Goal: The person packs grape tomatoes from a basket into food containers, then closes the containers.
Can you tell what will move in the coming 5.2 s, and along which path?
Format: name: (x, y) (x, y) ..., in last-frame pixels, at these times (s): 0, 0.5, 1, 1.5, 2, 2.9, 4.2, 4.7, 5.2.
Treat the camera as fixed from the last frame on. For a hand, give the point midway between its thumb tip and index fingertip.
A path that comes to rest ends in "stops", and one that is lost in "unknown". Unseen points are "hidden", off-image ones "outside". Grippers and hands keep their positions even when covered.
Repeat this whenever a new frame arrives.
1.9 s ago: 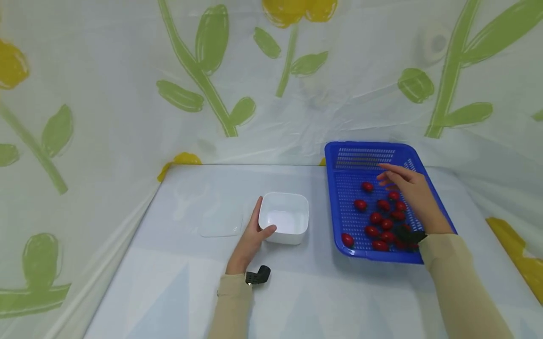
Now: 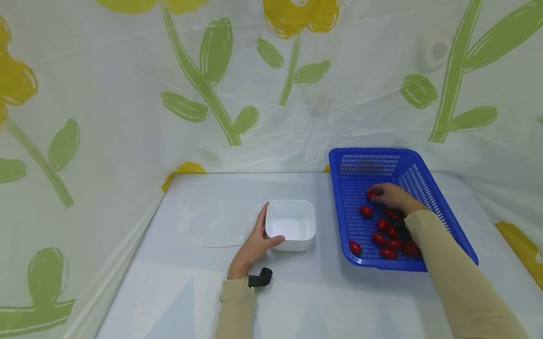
red grape tomato: (372, 195) (376, 185) (377, 180) (369, 193) (356, 207) (317, 214) (292, 233) (290, 234) (282, 234)
right hand: (370, 197) (372, 186) (375, 178) (369, 191) (355, 205) (313, 214) (286, 235) stops

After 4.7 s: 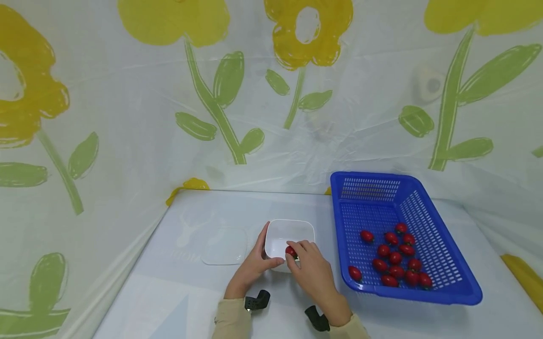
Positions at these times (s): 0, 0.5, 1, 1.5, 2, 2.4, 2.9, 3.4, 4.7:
right hand: (285, 251) (285, 251) (291, 246) (294, 241) (301, 247) (326, 237) (351, 226) (367, 230) (364, 242)

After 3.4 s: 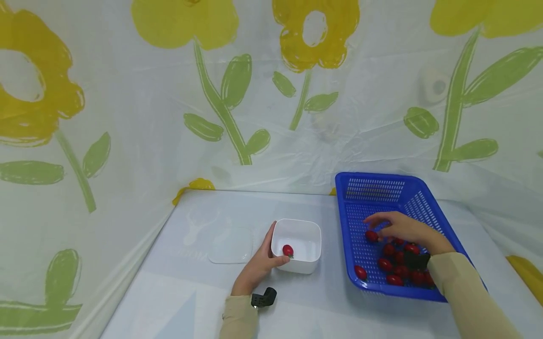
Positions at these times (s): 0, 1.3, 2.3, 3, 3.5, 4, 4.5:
red grape tomato: (372, 235) (372, 237) (374, 224) (377, 218) (368, 226) (364, 225) (346, 228)
right hand: (372, 230) (369, 242) (370, 226) (372, 219) (362, 226) (362, 223) (344, 230)

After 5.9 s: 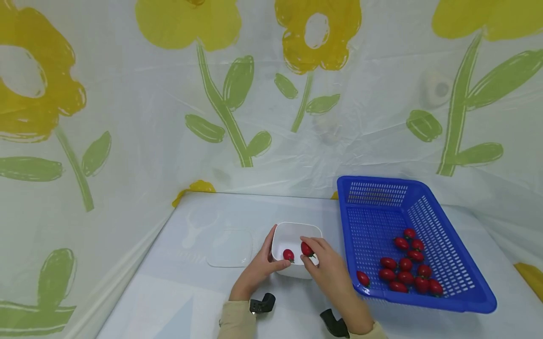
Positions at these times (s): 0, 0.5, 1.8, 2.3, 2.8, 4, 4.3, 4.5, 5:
right hand: (300, 250) (301, 250) (293, 257) (295, 254) (299, 251) (338, 243) (355, 236) (364, 234) (384, 228)

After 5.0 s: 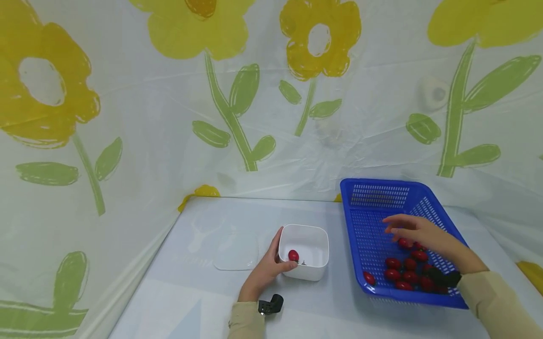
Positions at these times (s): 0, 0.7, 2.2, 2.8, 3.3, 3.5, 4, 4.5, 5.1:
red grape tomato: (405, 243) (405, 243) (399, 245) (394, 230) (386, 214) (379, 216) (361, 218) (338, 220) (320, 239)
right hand: (388, 227) (401, 238) (398, 250) (393, 236) (384, 215) (375, 217) (356, 219) (335, 222) (315, 241)

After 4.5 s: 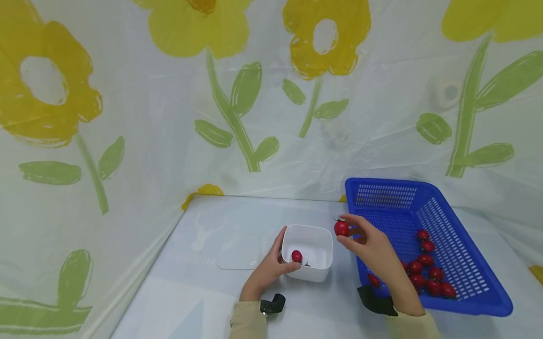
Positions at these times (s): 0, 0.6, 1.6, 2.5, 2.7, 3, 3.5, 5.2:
red grape tomato: (341, 228) (322, 245) (326, 263) stops
right hand: (338, 228) (317, 247) (312, 257) (324, 244) (330, 248) (351, 254) (389, 246) unknown

